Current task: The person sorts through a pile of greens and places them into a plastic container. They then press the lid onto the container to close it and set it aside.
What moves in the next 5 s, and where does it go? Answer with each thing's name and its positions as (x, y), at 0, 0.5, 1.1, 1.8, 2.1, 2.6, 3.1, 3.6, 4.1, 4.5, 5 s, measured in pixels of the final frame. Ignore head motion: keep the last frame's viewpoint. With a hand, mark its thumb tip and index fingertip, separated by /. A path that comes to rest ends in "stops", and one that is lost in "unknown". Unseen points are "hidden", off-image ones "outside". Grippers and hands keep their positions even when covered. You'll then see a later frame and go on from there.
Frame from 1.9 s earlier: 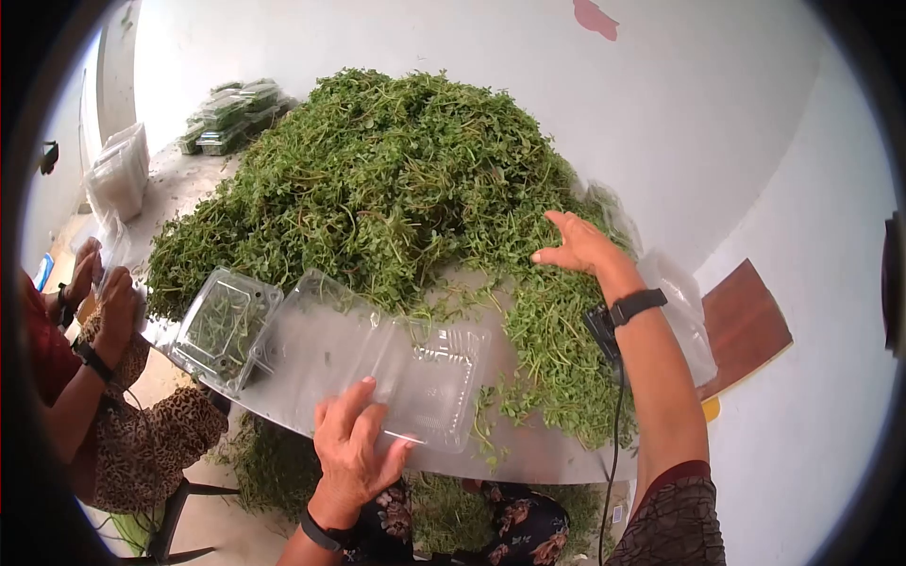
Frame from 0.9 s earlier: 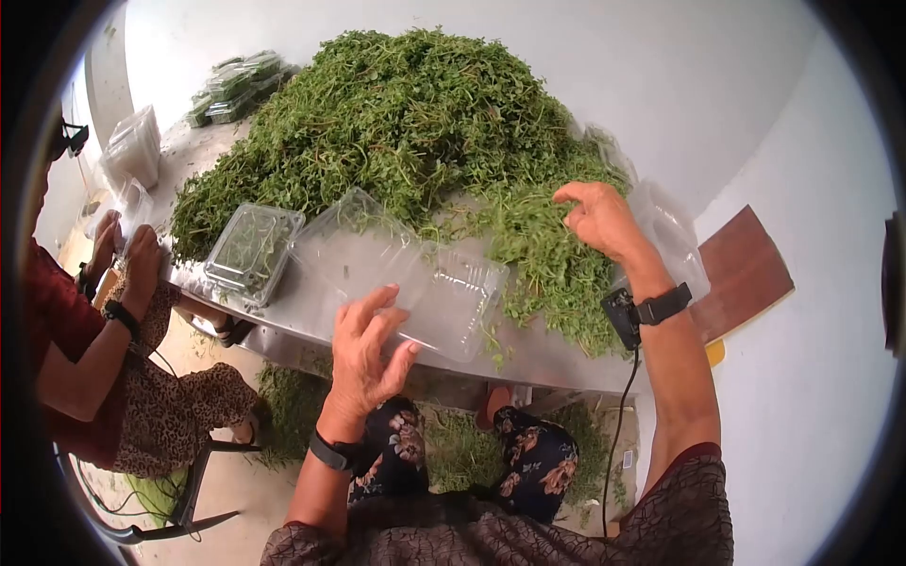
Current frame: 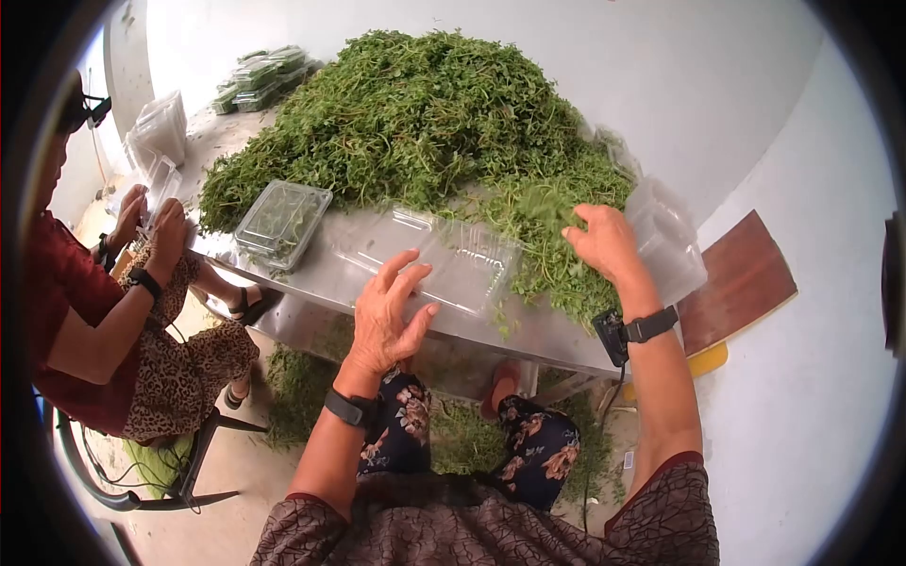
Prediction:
handful of leafy greens: hidden (571, 260) (573, 247) (511, 235) (476, 248) (457, 271) stops
right hand: (567, 226)/(575, 210) (538, 265)/(553, 226) (584, 239)/(583, 235) (525, 210)/(521, 215) (489, 226)/(493, 250) (490, 256)/(490, 253) (485, 296)/(470, 291) (486, 286)/(484, 285) (450, 311)/(460, 310) (465, 265)/(469, 262) (486, 274)/(489, 268)

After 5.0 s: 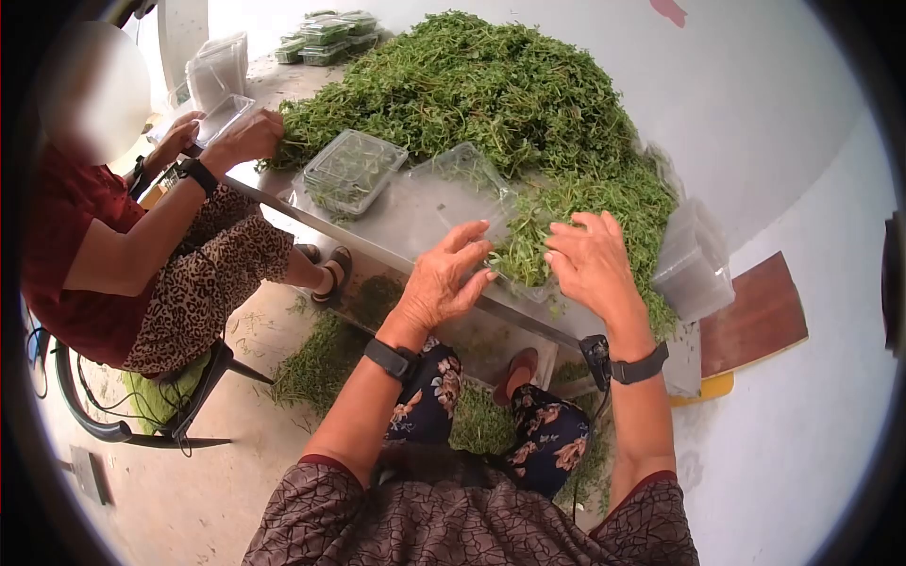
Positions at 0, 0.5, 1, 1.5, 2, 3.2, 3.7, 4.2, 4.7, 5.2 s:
open clear plastic clamshell container: (491, 226) (491, 226) (491, 226) (491, 226) (491, 226) (491, 226) (491, 226) (491, 220) (489, 221) (510, 228)
handful of leafy greens: hidden hidden hidden hidden (619, 242) (613, 209) (546, 225) (535, 226) hidden hidden
right hand: (549, 254)/(551, 250) (505, 276)/(512, 281) (517, 266)/(516, 267) (522, 254)/(523, 259) (608, 230)/(626, 210) (636, 196)/(630, 197) (579, 226)/(577, 218) (530, 266)/(520, 249) (527, 270)/(512, 237) (573, 318)/(582, 279)

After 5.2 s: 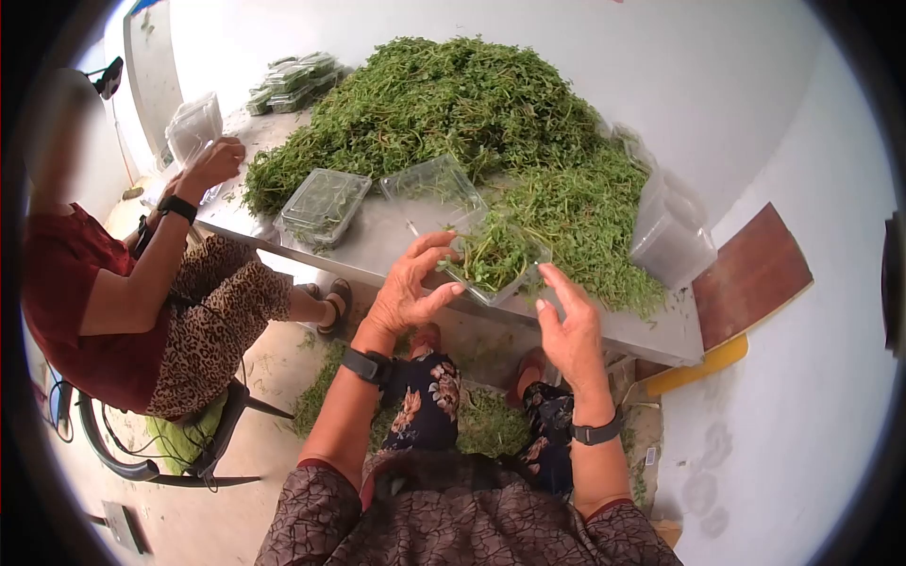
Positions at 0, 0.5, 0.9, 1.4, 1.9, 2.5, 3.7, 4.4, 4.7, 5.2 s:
left hand: (459, 287)/(454, 259) (463, 264)/(457, 257) (467, 259)/(450, 243) (474, 260)/(461, 222) (449, 242)/(457, 242) (447, 223)/(462, 218) (486, 262)/(484, 250) (496, 238)/(513, 213) (500, 261)/(507, 240) (507, 261)/(499, 244)
right hand: (542, 304)/(543, 265) (509, 322)/(506, 284) (500, 314)/(499, 284) (495, 299)/(494, 278) (494, 298)/(495, 280) (497, 294)/(494, 279) (496, 296)/(496, 276) stops

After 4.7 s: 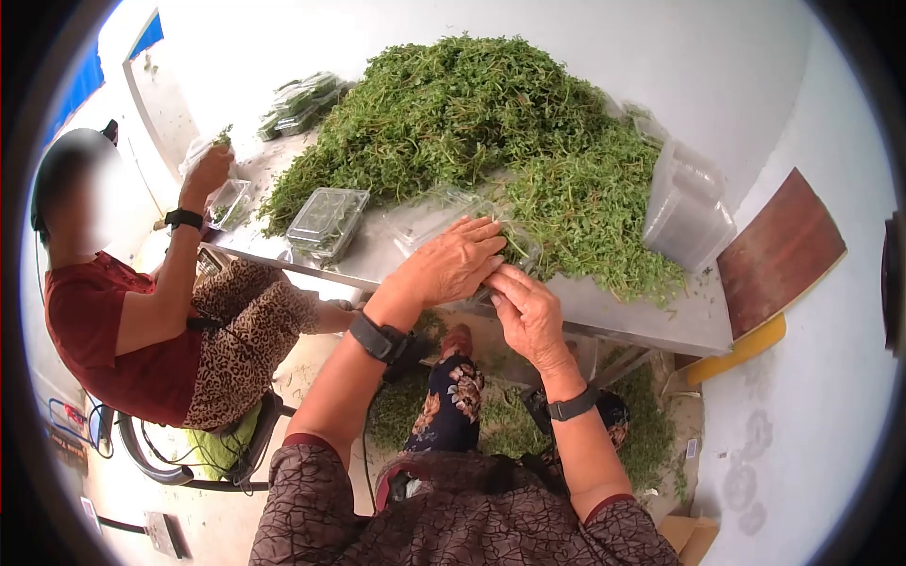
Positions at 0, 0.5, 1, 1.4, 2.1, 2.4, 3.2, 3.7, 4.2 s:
open clear plastic clamshell container: (469, 238) (461, 237) (462, 236) (465, 237) (464, 236) (463, 233) (460, 236) (461, 236) (451, 243)
thin green sprig: hidden hidden hidden (539, 251) (529, 242) (522, 240) (527, 240) (581, 231) (586, 254)
left hand: (494, 260)/(503, 237) (502, 259)/(498, 242) (505, 272)/(502, 247) (502, 272)/(501, 251) (501, 271)/(505, 250) (502, 270)/(505, 251) (502, 270)/(504, 255) (501, 270)/(503, 255) (483, 252)/(478, 228)
right hand: (497, 297)/(490, 278) (499, 298)/(490, 271) (542, 266)/(546, 226) (552, 251)/(548, 237) (540, 245)/(543, 232) (527, 244)/(529, 234) (537, 229)/(544, 234) (575, 186)/(562, 190) (576, 215)/(563, 212)

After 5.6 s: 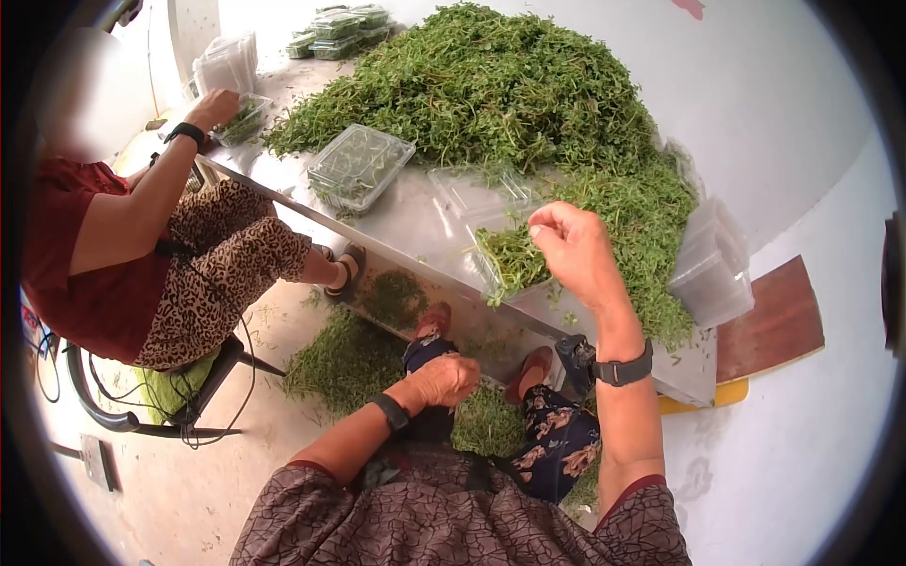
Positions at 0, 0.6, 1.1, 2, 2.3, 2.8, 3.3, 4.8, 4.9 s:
right hand: (539, 233)/(531, 222) (483, 268)/(504, 254) (524, 222)/(522, 229) (567, 236)/(566, 204) (546, 248)/(537, 227) (538, 232)/(529, 231) (542, 234)/(523, 224) (521, 270)/(502, 264) (533, 266)/(514, 255)

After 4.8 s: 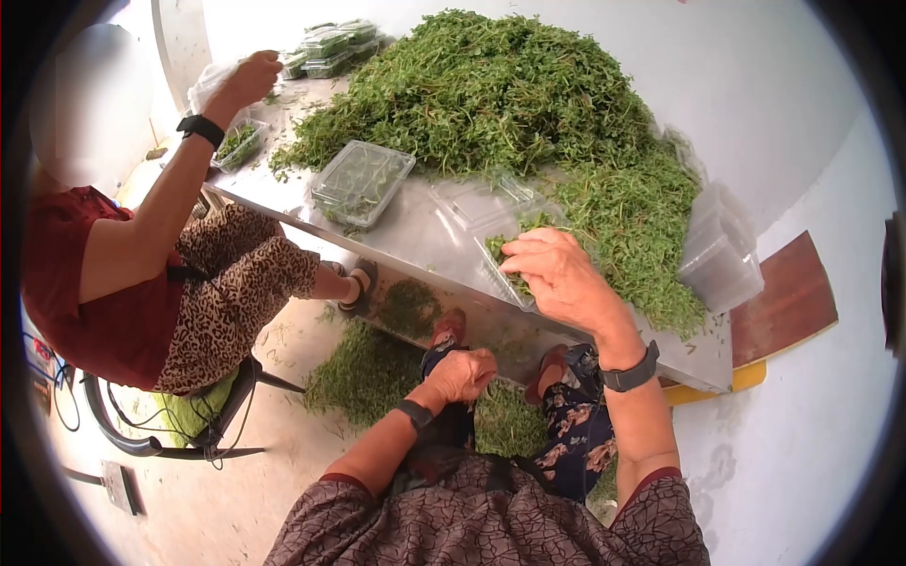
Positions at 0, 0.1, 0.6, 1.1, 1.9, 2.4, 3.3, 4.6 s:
handful of leafy greens: hidden hidden hidden (616, 192) (594, 191) (634, 158) (554, 201) (555, 236)
right hand: (529, 272)/(510, 267) (540, 267)/(520, 258) (534, 274)/(526, 257) (613, 208)/(613, 184) (607, 199)/(603, 196) (649, 160)/(645, 148) (567, 215)/(565, 206) (606, 297)/(610, 271)

